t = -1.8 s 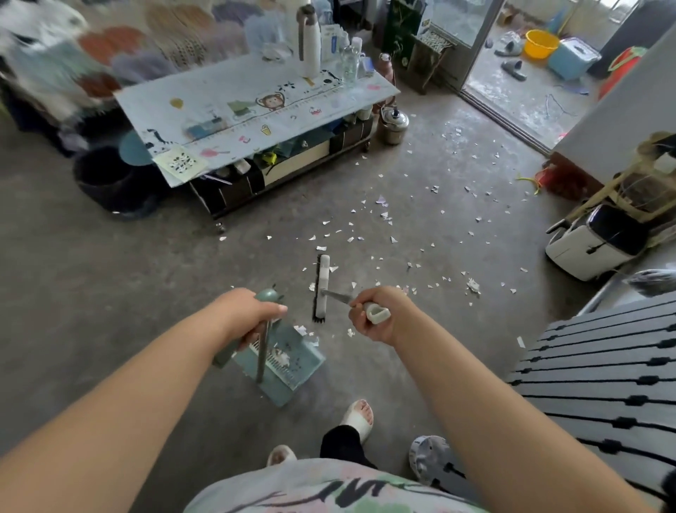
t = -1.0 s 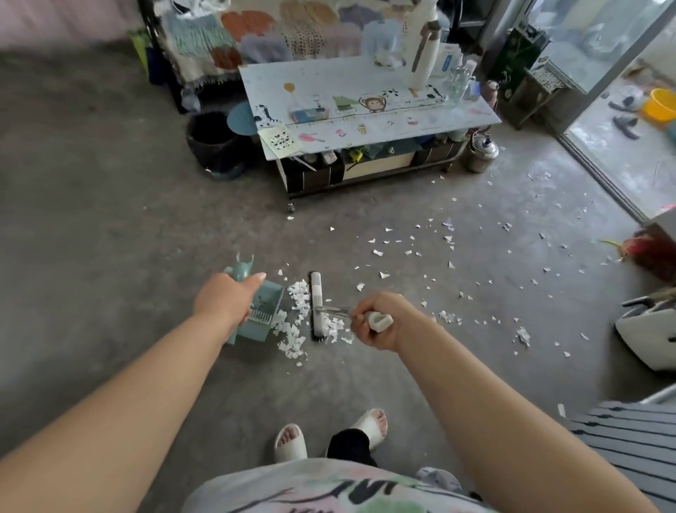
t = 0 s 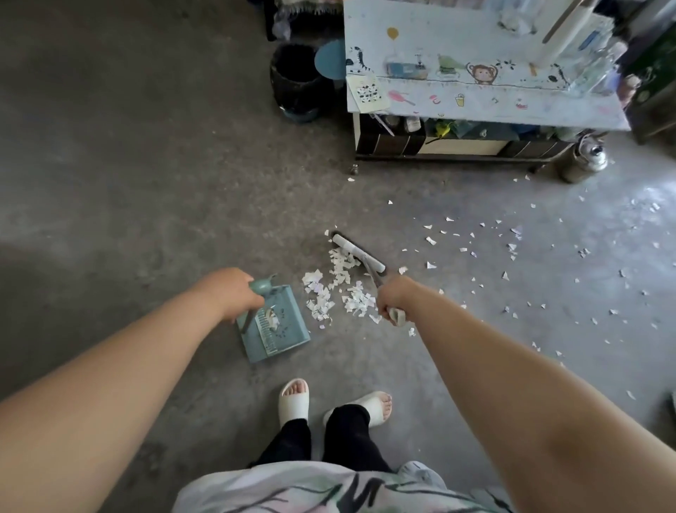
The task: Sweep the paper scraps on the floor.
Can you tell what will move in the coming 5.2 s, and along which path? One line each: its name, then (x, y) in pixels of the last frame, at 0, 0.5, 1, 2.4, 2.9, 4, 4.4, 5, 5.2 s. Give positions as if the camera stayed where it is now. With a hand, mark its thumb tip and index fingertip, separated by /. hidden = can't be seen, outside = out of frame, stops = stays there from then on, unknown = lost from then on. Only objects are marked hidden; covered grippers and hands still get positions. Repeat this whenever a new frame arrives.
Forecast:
grey and white broom: (368, 267) (351, 290) (389, 292) (312, 328) (327, 311) (395, 295) (384, 310) (377, 312) (381, 314)
teal long-handled dustpan: (270, 322) (269, 325) (273, 322) (270, 325) (269, 325) (334, 268) (349, 260) (342, 267) (341, 275)
small heap of white paper scraps: (338, 289) (333, 303) (331, 307) (283, 315) (285, 317) (339, 255) (354, 245) (341, 256) (339, 264)
left hand: (259, 302)/(249, 306) (267, 292)/(259, 296) (274, 305)/(265, 305) (276, 298)/(268, 301) (280, 299)/(270, 302) (305, 276)/(289, 292) (292, 353)/(280, 350) (310, 347)/(304, 344) (323, 306)/(318, 310)
right hand: (382, 313)/(382, 312) (428, 341)/(411, 325) (417, 347)/(424, 351) (337, 379)/(339, 364) (347, 366)/(345, 356) (394, 347)/(400, 339) (384, 352)/(392, 345) (383, 349)/(390, 339) (388, 352)/(395, 342)

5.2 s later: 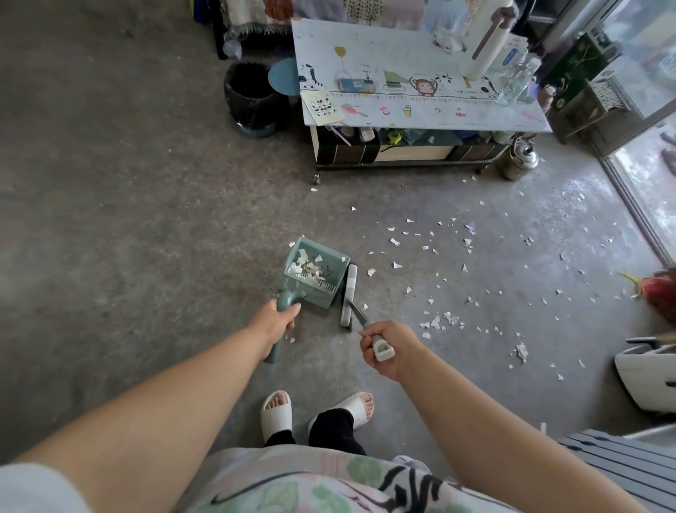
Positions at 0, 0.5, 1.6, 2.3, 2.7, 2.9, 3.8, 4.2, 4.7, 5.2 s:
grey and white broom: (353, 307) (353, 308) (349, 325) (364, 283) (299, 247) (282, 242) (430, 229) (448, 215) (386, 228) (319, 305)
teal long-handled dustpan: (313, 275) (284, 270) (257, 271) (247, 280) (226, 267) (222, 254) (319, 209) (343, 198) (317, 206) (271, 238)
small heap of white paper scraps: (309, 265) (285, 265) (257, 269) (246, 278) (226, 263) (221, 250) (321, 205) (343, 193) (320, 203) (271, 233)
left hand: (298, 306)/(294, 310) (266, 231)/(267, 249) (241, 251)/(238, 262) (229, 258)/(230, 270) (197, 247)/(202, 263) (200, 237)/(202, 256) (294, 182)/(286, 209) (324, 170)/(314, 195) (299, 174)/(291, 196) (256, 199)/(246, 218)
right hand: (363, 341)/(368, 331) (366, 337)/(371, 329) (388, 328)/(387, 323) (380, 316)/(386, 308) (336, 272)/(337, 262) (326, 250)/(324, 244) (439, 219)/(445, 211) (455, 220)/(455, 214) (412, 234)/(413, 230) (372, 303)/(368, 306)

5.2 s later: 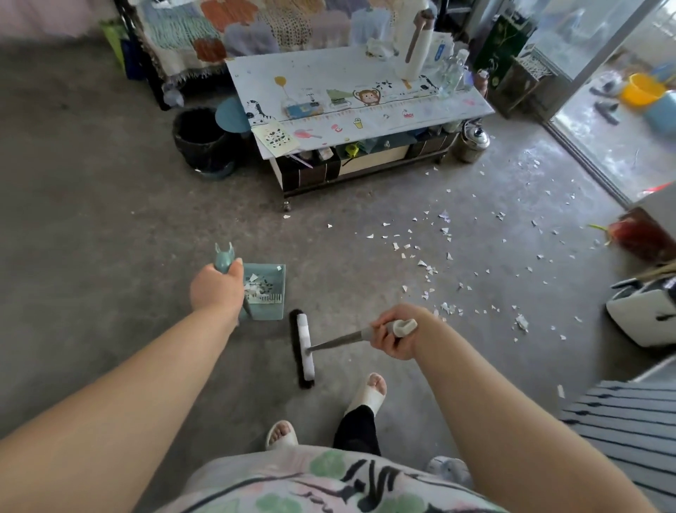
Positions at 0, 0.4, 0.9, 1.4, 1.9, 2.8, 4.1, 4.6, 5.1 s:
grey and white broom: (322, 346) (351, 328) (365, 340) (430, 282) (455, 244) (350, 167) (281, 159) (339, 162) (356, 137)
teal long-handled dustpan: (259, 292) (254, 313) (273, 311) (315, 285) (362, 253) (298, 198) (264, 167) (281, 176) (304, 168)
small heap of white paper scraps: (258, 287) (254, 307) (275, 306) (315, 280) (364, 249) (301, 195) (266, 165) (282, 171) (307, 164)
left hand: (234, 258)/(229, 278) (232, 277)/(228, 296) (253, 273)/(246, 292) (294, 251)/(288, 272) (341, 221)/(335, 242) (287, 168)/(278, 178) (251, 168)/(237, 163) (267, 165)/(255, 162) (297, 161)/(286, 158)
right hand: (373, 331)/(370, 334) (375, 357)/(378, 348) (408, 344)/(405, 343) (440, 319)/(442, 309) (473, 269)/(479, 260) (378, 186)/(380, 180) (322, 142)/(321, 142) (368, 150)/(370, 142) (389, 141)/(397, 136)

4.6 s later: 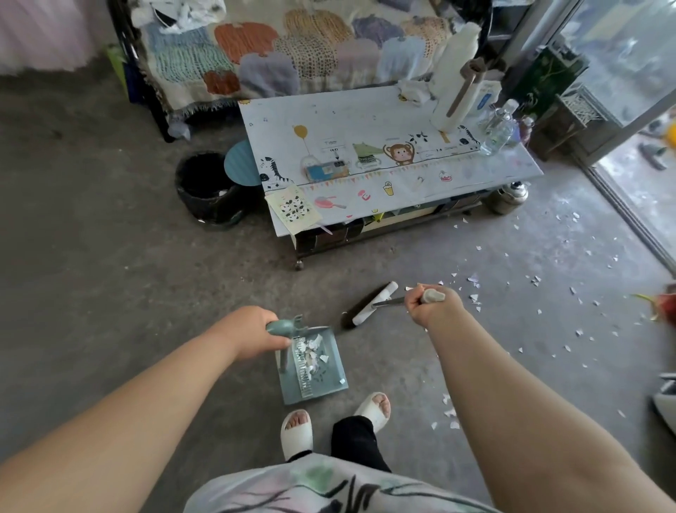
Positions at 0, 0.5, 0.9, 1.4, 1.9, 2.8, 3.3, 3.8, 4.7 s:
grey and white broom: (380, 304) (407, 281) (447, 307) (539, 304) (504, 266) (523, 225) (535, 210) (557, 244) (553, 310)
teal long-handled dustpan: (308, 362) (340, 345) (372, 332) (445, 324) (486, 304) (493, 239) (474, 191) (488, 192) (527, 229)
small heap of white paper scraps: (311, 354) (343, 338) (375, 327) (447, 318) (489, 299) (494, 235) (476, 190) (491, 192) (532, 231)
loose white paper scraps: (481, 317) (481, 317) (481, 317) (481, 317) (481, 317) (481, 317) (489, 325) (512, 292) (581, 262)
left hand: (290, 341)/(274, 342) (331, 330)/(316, 331) (367, 314)/(354, 314) (440, 298)/(429, 298) (481, 281)/(470, 278) (500, 220)/(489, 215) (485, 179)/(476, 175) (516, 187)/(502, 182) (556, 219)/(542, 213)
right hand: (419, 292)/(424, 286) (451, 291)/(464, 292) (485, 303)/(493, 302) (539, 308)/(553, 300) (544, 277)/(540, 274) (555, 240)/(554, 244) (549, 230)/(553, 227) (574, 254)/(585, 249) (576, 304)/(586, 302)

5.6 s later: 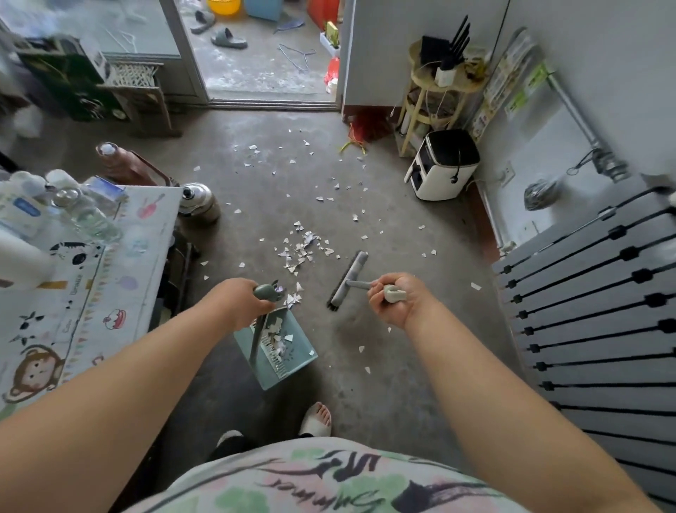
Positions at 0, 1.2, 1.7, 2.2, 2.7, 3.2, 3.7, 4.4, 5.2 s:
grey and white broom: (354, 283) (410, 398) (355, 312) (362, 288) (315, 292) (306, 236) (391, 285) (378, 219) (506, 278)
teal long-handled dustpan: (272, 345) (312, 317) (278, 292) (265, 275) (251, 264) (239, 257) (255, 252) (330, 245) (411, 244)
small heap of white paper scraps: (277, 341) (319, 315) (283, 291) (270, 274) (257, 262) (244, 256) (261, 250) (335, 243) (414, 241)
loose white paper scraps: (301, 254) (310, 239) (310, 239) (310, 239) (310, 239) (296, 223) (281, 189) (338, 184) (369, 184)
left hand: (274, 304)/(260, 309) (344, 283)/(328, 279) (309, 259)/(295, 257) (293, 243)/(282, 243) (274, 231)/(265, 232) (266, 225)/(256, 226) (282, 220)/(272, 221) (348, 215)/(334, 216) (422, 216)/(408, 215)
right hand: (375, 288)/(376, 283) (406, 370)/(416, 366) (355, 326)/(357, 317) (351, 305)/(355, 298) (311, 295)/(314, 289) (312, 270)/(317, 262) (366, 298)/(372, 289) (391, 259)/(394, 251) (490, 293)/(493, 284)

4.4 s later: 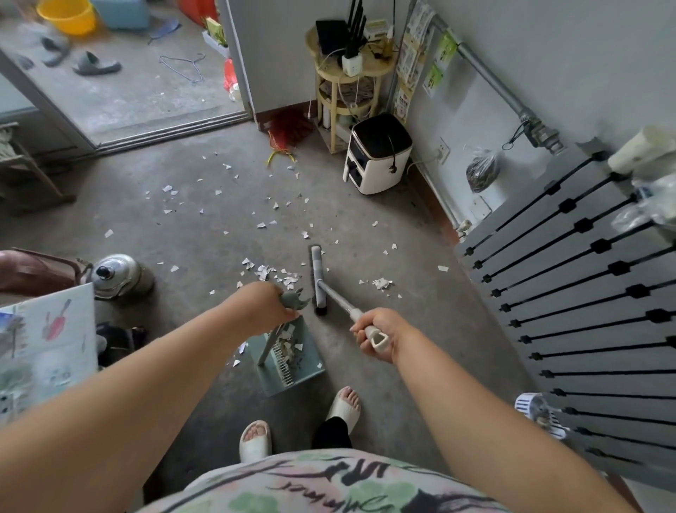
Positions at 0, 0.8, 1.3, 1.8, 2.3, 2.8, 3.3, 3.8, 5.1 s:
grey and white broom: (330, 292) (484, 311) (407, 267) (354, 212) (399, 196) (458, 208) (461, 206) (424, 168) (367, 142)
teal long-handled dustpan: (284, 353) (375, 316) (361, 291) (349, 258) (350, 221) (359, 201) (379, 186) (377, 170) (317, 167)
small heap of white paper scraps: (288, 348) (378, 311) (365, 285) (353, 253) (354, 218) (362, 197) (381, 182) (378, 166) (317, 162)
loose white paper scraps: (269, 275) (306, 262) (287, 252) (269, 247) (279, 273) stops
left hand: (294, 310)/(278, 311) (378, 278)/(362, 280) (371, 256)/(353, 259) (353, 223)/(339, 225) (357, 193)/(343, 195) (369, 177)/(354, 175) (379, 160)/(366, 163) (368, 146)/(357, 150) (302, 140)/(293, 151)
right hand: (358, 334)/(359, 326) (472, 333)/(473, 324) (412, 296)/(413, 289) (388, 257)/(389, 244) (408, 237)/(410, 227) (437, 234)/(439, 228) (444, 211)/(446, 205) (415, 186)/(416, 178) (365, 166)/(364, 160)

